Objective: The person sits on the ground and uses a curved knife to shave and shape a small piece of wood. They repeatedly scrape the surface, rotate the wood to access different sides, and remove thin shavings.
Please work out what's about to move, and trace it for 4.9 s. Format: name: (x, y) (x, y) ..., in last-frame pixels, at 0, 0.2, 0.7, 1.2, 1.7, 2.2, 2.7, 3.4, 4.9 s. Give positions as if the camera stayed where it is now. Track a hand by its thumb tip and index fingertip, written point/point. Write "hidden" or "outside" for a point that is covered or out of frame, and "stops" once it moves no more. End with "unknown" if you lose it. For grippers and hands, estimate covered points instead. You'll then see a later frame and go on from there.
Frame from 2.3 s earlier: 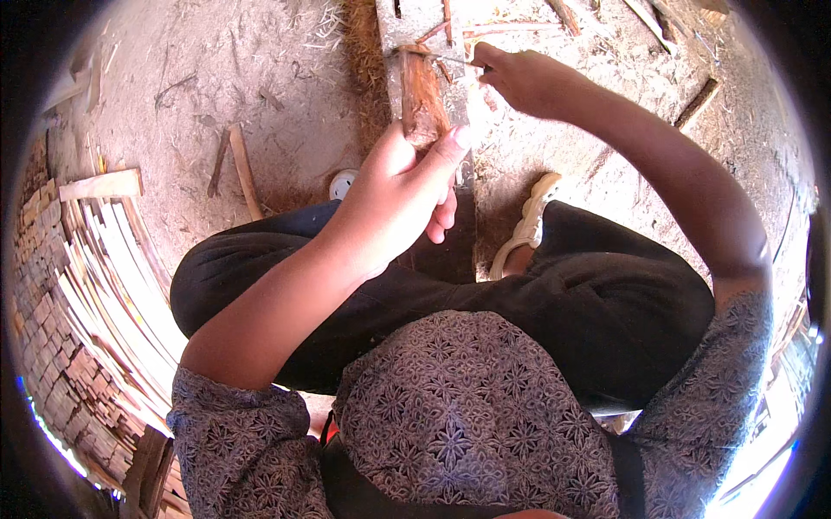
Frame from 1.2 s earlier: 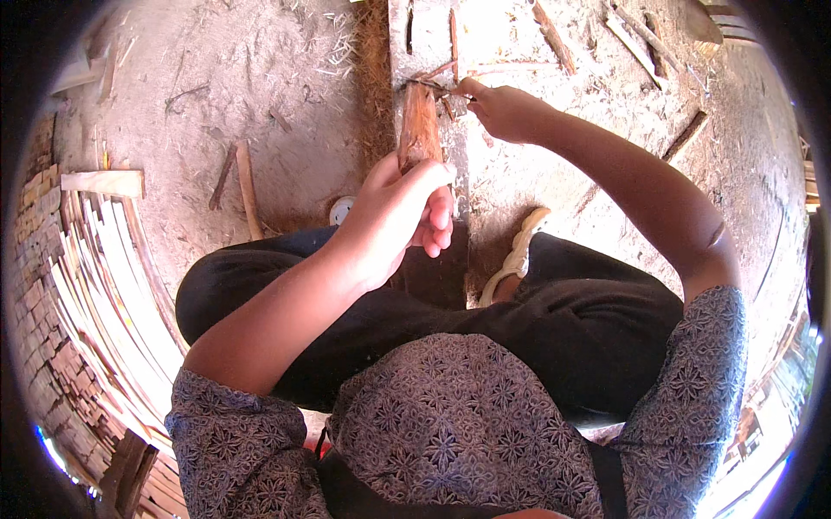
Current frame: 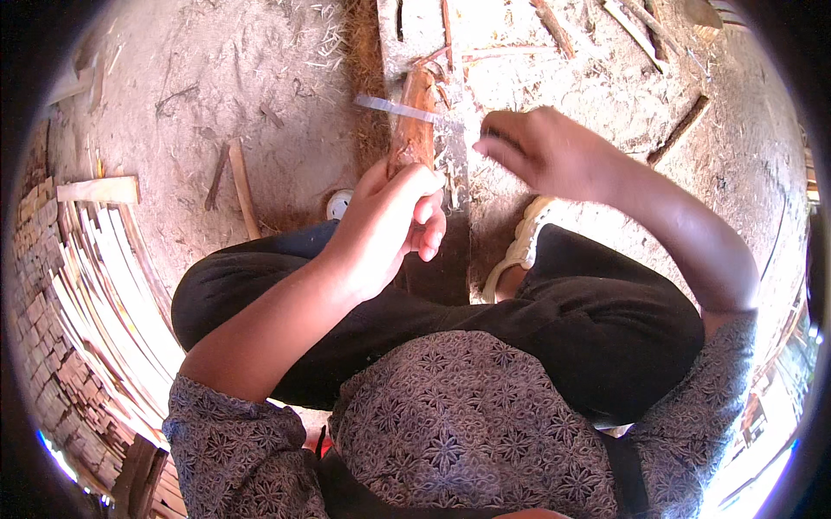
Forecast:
short reddish-brown wood piece: (413, 123) (414, 128) (420, 121) (417, 127) (423, 122) (426, 128) (415, 128) (413, 127) (430, 142)
curved knife with wooden handle: (435, 119) (441, 144) (463, 87) (442, 111) (474, 85) (461, 106) (468, 88) (456, 82) (466, 82)
left hand: (437, 173)/(426, 189) (440, 178)/(426, 191) (440, 165)/(428, 182) (437, 168)/(427, 182) (436, 157)/(430, 173) (440, 171)/(444, 178) (428, 172)/(430, 192) (426, 170)/(426, 186) (452, 194)/(443, 206)
right hand: (477, 149)/(498, 148) (473, 168)/(495, 161) (475, 102)/(495, 106) (481, 143)/(497, 135) (493, 98)/(504, 96) (491, 126)/(492, 117) (492, 101)/(496, 95) (477, 87)/(481, 81) (484, 93)/(482, 83)

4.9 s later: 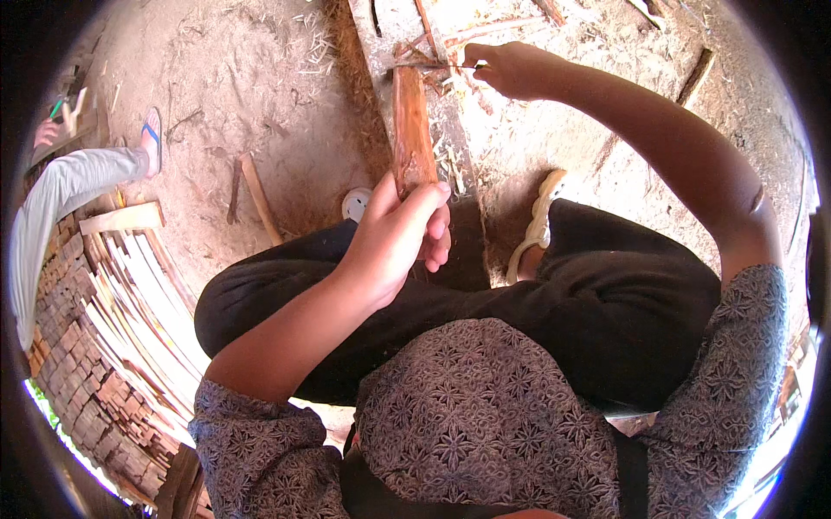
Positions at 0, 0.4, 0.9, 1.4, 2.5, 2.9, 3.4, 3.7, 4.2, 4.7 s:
short reddish-brown wood piece: (413, 132) (410, 134) (397, 131) (391, 121) (394, 131) (392, 170) (460, 133) (446, 132) (437, 134) (446, 134)
curved knife with wooden handle: (453, 66) (436, 104) (422, 86) (458, 68) (474, 64) (466, 67) (450, 62) (429, 77) (416, 85) (426, 77)
left hand: (442, 181)/(436, 194) (440, 184)/(434, 198) (421, 173)/(435, 172) (402, 154)/(419, 170) (401, 175)/(404, 158) (297, 98)/(342, 102) (471, 205)/(385, 110) (465, 224)/(447, 145) (460, 225)/(480, 202) (475, 256)/(469, 253)
right hand: (473, 74)/(470, 64) (470, 117)/(462, 106) (461, 98)/(457, 89) (473, 74)/(471, 66) (493, 75)/(496, 71) (482, 126)/(478, 95) (448, 119)/(466, 86) (432, 124)/(451, 89) (422, 126)/(441, 97) (432, 118)/(451, 89)

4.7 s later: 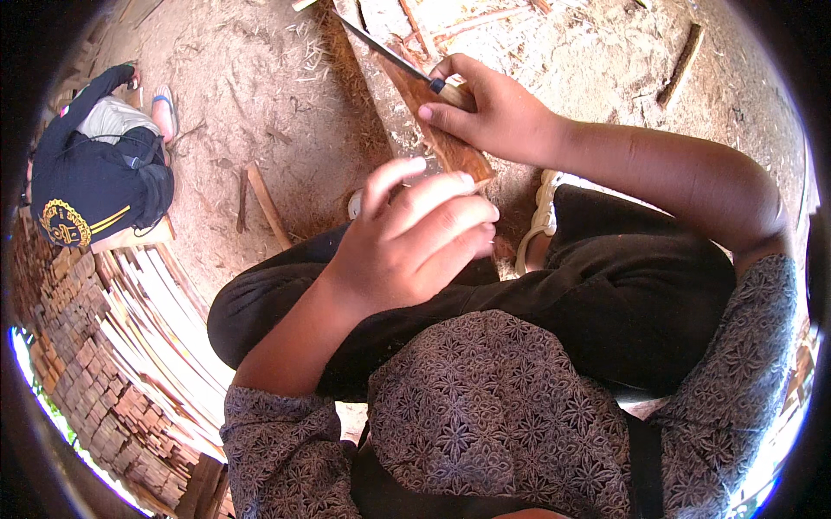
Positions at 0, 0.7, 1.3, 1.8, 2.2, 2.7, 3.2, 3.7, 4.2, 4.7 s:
short reddish-brown wood piece: (439, 126) (437, 118) (432, 142) (413, 139) (401, 133) (412, 110) (414, 118) (419, 106) (414, 119) (412, 118)
curved knife with wooden handle: (414, 73) (414, 64) (417, 110) (464, 102) (443, 100) (421, 82) (461, 110) (423, 78) (458, 103) (469, 81)
left hand: (474, 241)/(467, 237) (455, 188)/(435, 193) (464, 219)/(470, 190) (426, 218)/(455, 190) (430, 208)/(431, 192) (429, 154)/(425, 143) (422, 173)/(422, 162) (435, 159)/(433, 151) (432, 177)/(427, 172) (421, 186)/(421, 174)
right hand: (423, 111)/(440, 82) (422, 116)/(437, 78) (432, 142)/(441, 118) (494, 112)/(471, 98) (475, 114)/(455, 99) (444, 94)/(425, 81) (495, 121)/(486, 109) (448, 89)/(438, 75) (489, 115)/(477, 98) (490, 88)/(482, 80)

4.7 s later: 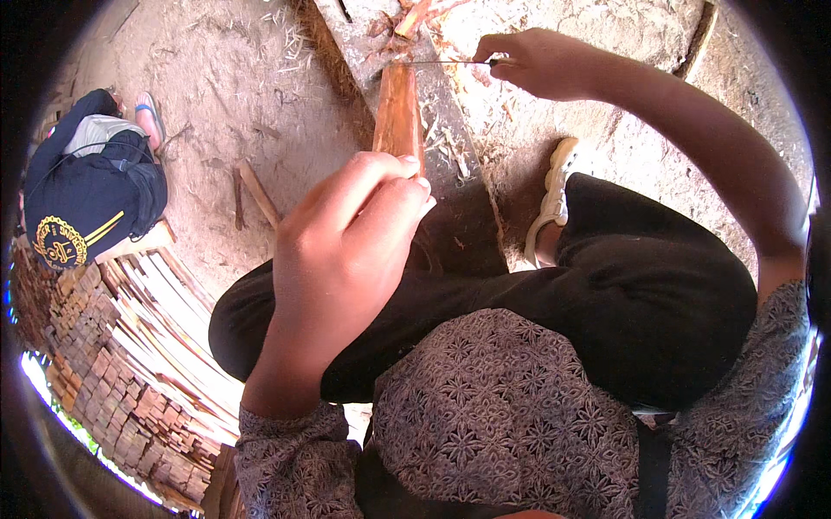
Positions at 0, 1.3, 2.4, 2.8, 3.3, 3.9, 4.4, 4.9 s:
short reddish-brown wood piece: (399, 123) (361, 143) (386, 89) stops
curved knife with wooden handle: (465, 62) (491, 56) (484, 87) (483, 88) (485, 91) (480, 74) (477, 103) (468, 111)
left hand: (415, 203)/(414, 192) (349, 206)/(330, 195) (338, 99)/(315, 73) (338, 97)/(318, 66) (340, 99)/(320, 69) stops
right hand: (490, 70)/(481, 61) (521, 59)/(509, 50) (510, 92)/(512, 89) (509, 92)/(514, 91) (509, 94)/(517, 94) (503, 80)/(511, 81) (499, 110)/(507, 109) (495, 124)/(500, 120)

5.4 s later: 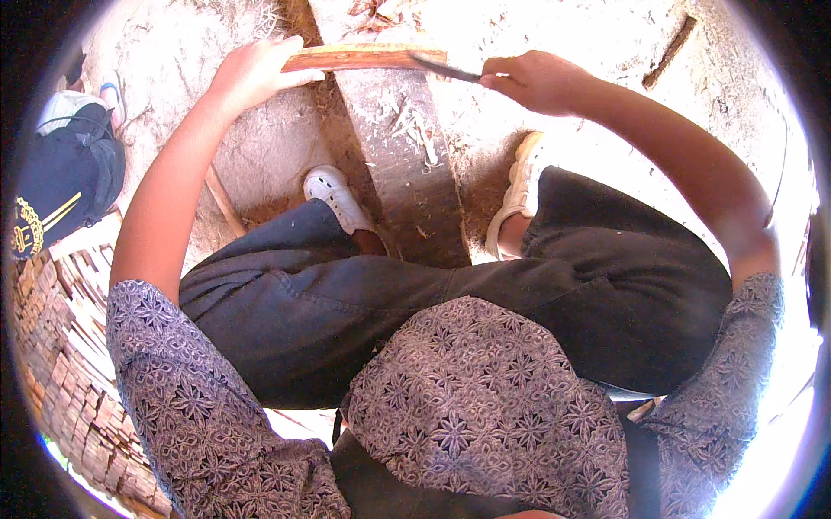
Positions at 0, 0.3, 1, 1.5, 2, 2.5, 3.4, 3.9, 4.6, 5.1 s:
short reddish-brown wood piece: (366, 57) (364, 59) (362, 60) (348, 61) (348, 61) (358, 60) (362, 55) (361, 55) (355, 57) (350, 55)
curved knife with wooden handle: (462, 75) (449, 50) (426, 83) (423, 47) (438, 35) (437, 50) (413, 32) (422, 34) (414, 78) (417, 68)
left hand: (318, 74)/(292, 55) (318, 81)/(295, 63) (321, 81)/(293, 67) (396, 54)/(390, 4) outside (309, 79)/(299, 63) (314, 80)/(296, 69) (316, 81)/(297, 71) (319, 82)/(297, 73) (324, 85)/(301, 74)
right hand: (483, 85)/(490, 81) (471, 53)/(466, 45) (454, 88)/(440, 80) (442, 62)/(442, 63) (458, 51)/(453, 42) (470, 63)/(442, 46) (451, 56)/(427, 37) (462, 56)/(441, 37) (453, 86)/(426, 66) (446, 78)/(421, 66)

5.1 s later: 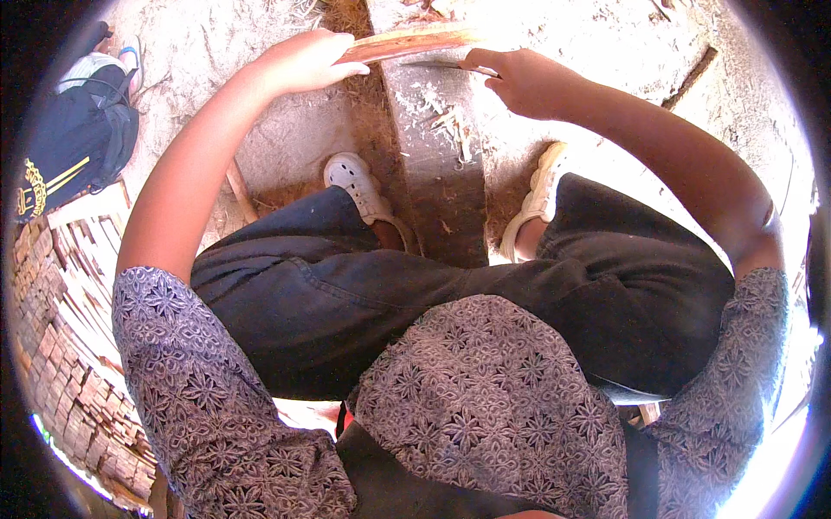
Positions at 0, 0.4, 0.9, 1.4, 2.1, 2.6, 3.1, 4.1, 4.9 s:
short reddish-brown wood piece: (400, 43) (409, 39) (443, 134) (437, 159) (441, 134) (438, 114) (439, 110) (438, 114) (447, 107)
curved knife with wooden handle: (461, 66) (472, 45) (465, 116) (459, 135) (477, 70) (471, 86) (475, 45) (478, 54) (476, 43)
left hand: (364, 69)/(341, 55) (391, 72)/(366, 70) (453, 166)/(440, 190) (466, 195)/(453, 218) (469, 166)/(458, 198) (470, 148)/(458, 174) (463, 138)/(457, 172) (452, 134)/(459, 175) (463, 138)/(466, 166)
right hand: (488, 79)/(465, 65) (498, 72)/(469, 42) (507, 137)/(474, 108) (511, 162)/(483, 141) (514, 89)/(488, 72) (504, 107)/(497, 88) (501, 54)/(494, 43) (520, 76)/(497, 58) (497, 58)/(490, 46)

